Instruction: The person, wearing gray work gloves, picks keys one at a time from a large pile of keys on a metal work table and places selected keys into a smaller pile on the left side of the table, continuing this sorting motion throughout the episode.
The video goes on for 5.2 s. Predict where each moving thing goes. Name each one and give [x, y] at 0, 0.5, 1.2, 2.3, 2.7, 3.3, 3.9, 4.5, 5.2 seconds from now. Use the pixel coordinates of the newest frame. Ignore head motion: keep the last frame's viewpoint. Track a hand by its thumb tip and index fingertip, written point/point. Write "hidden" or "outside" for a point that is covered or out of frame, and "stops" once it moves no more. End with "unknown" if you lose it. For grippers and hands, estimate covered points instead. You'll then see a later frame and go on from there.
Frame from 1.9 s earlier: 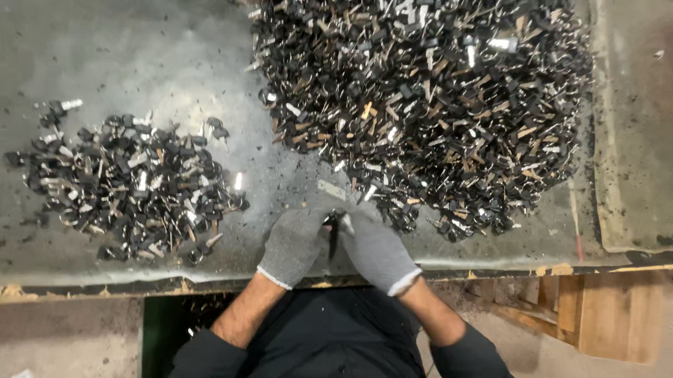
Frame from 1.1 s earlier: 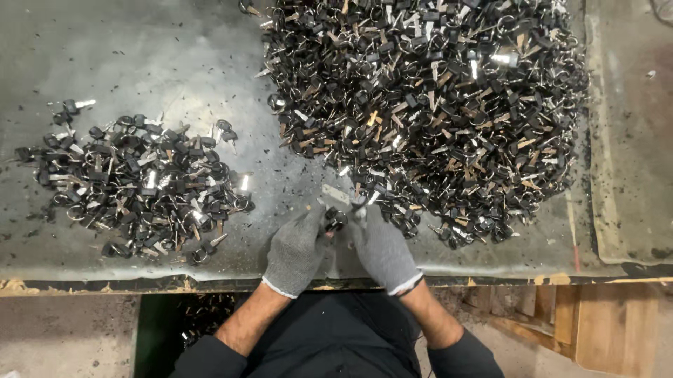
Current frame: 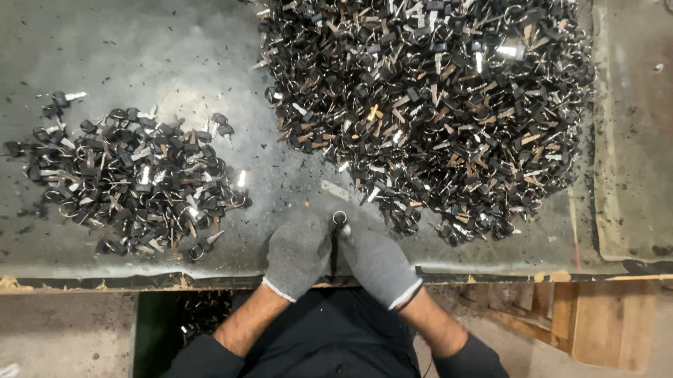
black-headed keys on a ring: [339, 218] [342, 222] [247, 164] stops
small metal hand tool: [346, 230] [349, 227] hidden hidden hidden [346, 224] [356, 216] [347, 233] [354, 233]
left hand: [325, 234]/[324, 228] [329, 236]/[321, 233] [354, 211]/[360, 199] [331, 227]/[343, 212] [336, 222]/[348, 206] [331, 235]/[339, 216] [326, 229]/[331, 209] [332, 240]/[326, 232] [336, 231]/[336, 215]
right hand: [343, 241]/[354, 227] [349, 239]/[361, 223] [357, 252]/[356, 229] [350, 238]/[352, 223] [361, 231]/[364, 224] [349, 235]/[358, 229] [351, 230]/[357, 223] [344, 246]/[351, 239] [353, 245]/[363, 238]

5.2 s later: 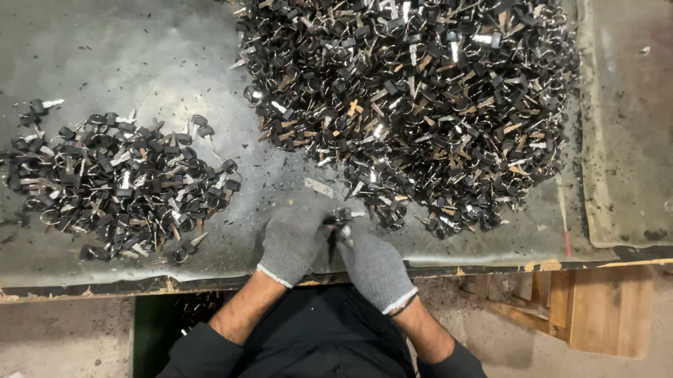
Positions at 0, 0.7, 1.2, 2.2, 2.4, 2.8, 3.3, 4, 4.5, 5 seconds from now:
black-headed keys on a ring: [343, 215] [344, 210] [344, 205] [238, 187] stops
black-headed keys on a ring: hidden hidden hidden hidden hidden [342, 203] [329, 218] [334, 211] [331, 215] [332, 209]
small metal hand tool: [345, 231] [341, 223] [349, 214] [345, 232] [342, 228] [355, 218] [356, 227] [334, 228] [344, 229] [342, 226]
left hand: [326, 229]/[326, 214] [325, 233]/[330, 217] [327, 229]/[326, 214] [327, 214]/[325, 217] [358, 176]/[362, 169] [338, 217]/[338, 208] [323, 229]/[334, 209] [323, 232]/[325, 221] [322, 229]/[328, 208] [318, 230]/[322, 212]

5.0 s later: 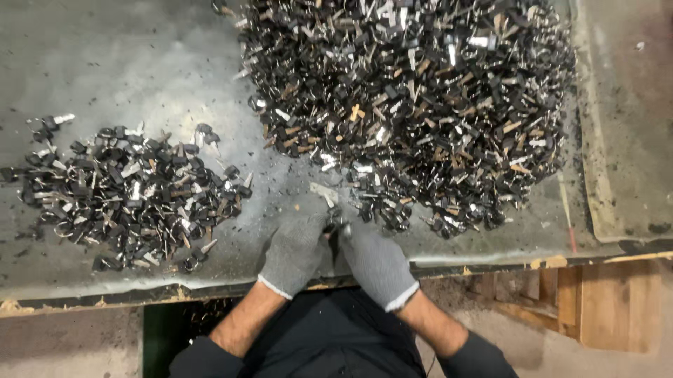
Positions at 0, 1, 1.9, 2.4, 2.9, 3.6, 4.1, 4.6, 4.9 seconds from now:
black-headed keys on a ring: [334, 213] [335, 227] [334, 228] [327, 219] stops
left hand: [322, 234]/[325, 217] [328, 250]/[325, 247] [321, 241]/[326, 219] [325, 240]/[324, 228] [325, 240]/[324, 234] [328, 241]/[328, 231] [323, 238]/[323, 223] [325, 237]/[326, 225] [328, 237]/[326, 227]
right hand: [347, 244]/[355, 235] [342, 253]/[353, 245] [340, 249]/[351, 245] [358, 245]/[354, 220] [346, 249]/[355, 237] [343, 246]/[352, 210] [342, 247]/[349, 217] [357, 243]/[360, 221] [352, 249]/[353, 238]

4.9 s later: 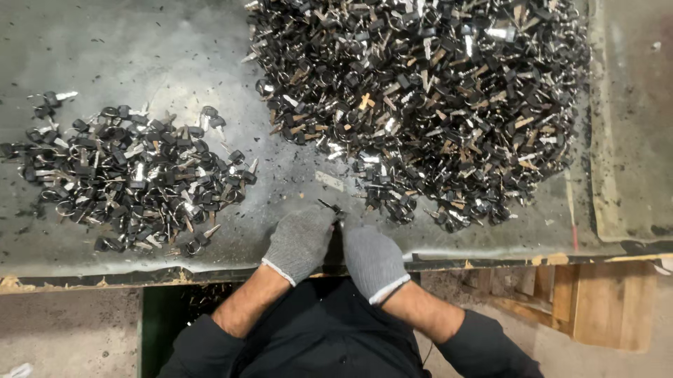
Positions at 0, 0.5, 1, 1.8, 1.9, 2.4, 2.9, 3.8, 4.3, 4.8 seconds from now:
black-headed keys on a ring: [335, 210] [336, 208] [344, 220] [345, 215] [341, 216] [260, 169] stops
black-headed keys on a ring: hidden hidden hidden hidden hidden hidden [337, 207] [340, 208] [343, 205] [351, 206]
small metal hand tool: [342, 223] [339, 229] [347, 239] [346, 228] [345, 228] [345, 230] [348, 233] hidden hidden [350, 219]
left hand: [331, 227]/[330, 218] [326, 237]/[336, 218] [329, 237]/[322, 235] [327, 235]/[320, 236] [324, 234]/[322, 234] [349, 191]/[344, 191] [332, 221]/[331, 206] [333, 228]/[333, 219] [338, 218]/[337, 210] [330, 221]/[340, 201]
right hand: [355, 241]/[356, 230] [342, 241]/[350, 230] [351, 249]/[359, 241] [347, 242]/[351, 237] [351, 240]/[356, 231] [343, 249]/[352, 236] [357, 247]/[357, 237] [352, 240]/[352, 229] [364, 230]/[367, 214] [349, 231]/[360, 222]

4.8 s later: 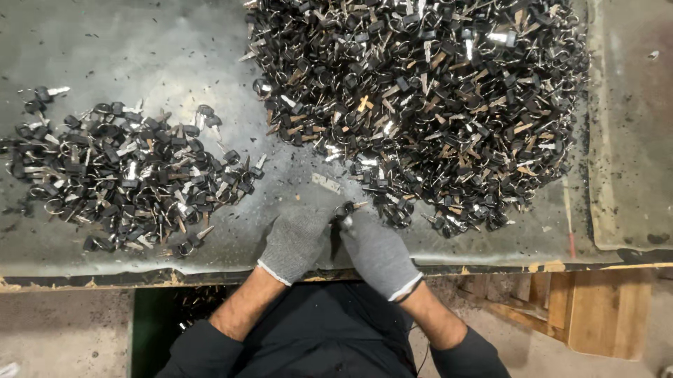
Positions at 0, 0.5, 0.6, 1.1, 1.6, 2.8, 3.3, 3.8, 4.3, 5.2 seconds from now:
black-headed keys on a ring: [348, 209] [337, 207] [338, 211] [337, 208] [337, 201] [335, 204] [342, 212] [336, 218] [330, 210] [340, 209]
small metal hand tool: [347, 222] [349, 223] [345, 225] [353, 224] [345, 216] [341, 232] [345, 226] [352, 237] [348, 228] [343, 224]
left hand: [327, 224]/[337, 203] [326, 226]/[331, 213] [326, 228]/[329, 221] [329, 224]/[328, 218] [327, 217]/[334, 201] [326, 226]/[323, 222] [326, 234]/[321, 234] [327, 217]/[331, 207] [328, 224]/[325, 206] [322, 224]/[331, 202]
right hand: [346, 234]/[357, 225] [349, 233]/[362, 221] [353, 236]/[361, 228] [344, 235]/[355, 227] [345, 228]/[350, 204] [353, 241]/[357, 229] [343, 237]/[351, 232] [352, 252]/[360, 234] [346, 240]/[357, 232] [349, 233]/[355, 218]

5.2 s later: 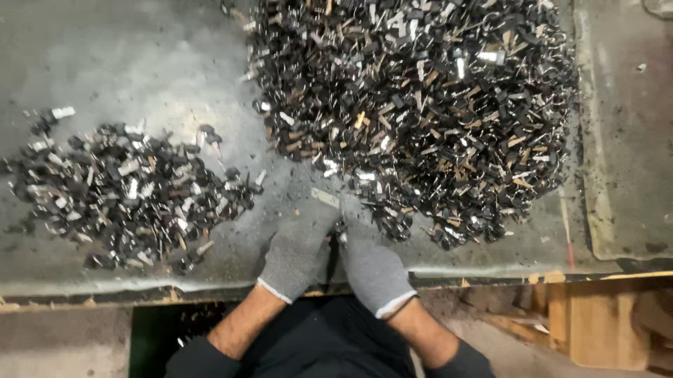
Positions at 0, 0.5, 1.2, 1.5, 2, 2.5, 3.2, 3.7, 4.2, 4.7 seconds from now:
small metal hand tool: [343, 237] [333, 237] [338, 245] [344, 236] [344, 238] [349, 247] [362, 229] [341, 233] [347, 237] [346, 235]
small pile of keys: [127, 195] [127, 195] [127, 195] [127, 195] [96, 193] [111, 189] stops
left hand: [322, 238]/[330, 215] [321, 242]/[330, 223] [323, 251]/[322, 246] [321, 242]/[315, 239] [222, 169]/[201, 144] [352, 203]/[347, 197] [335, 234]/[340, 219] [328, 236]/[332, 211] [331, 239]/[331, 227] [328, 246]/[331, 236]
right hand: [349, 246]/[354, 231] [338, 247]/[343, 236] [338, 257]/[347, 249] [347, 250]/[357, 246] [340, 250]/[353, 234] [347, 262]/[358, 227] [360, 249]/[369, 242] [357, 247]/[356, 237] [350, 252]/[354, 242] [352, 247]/[359, 227]

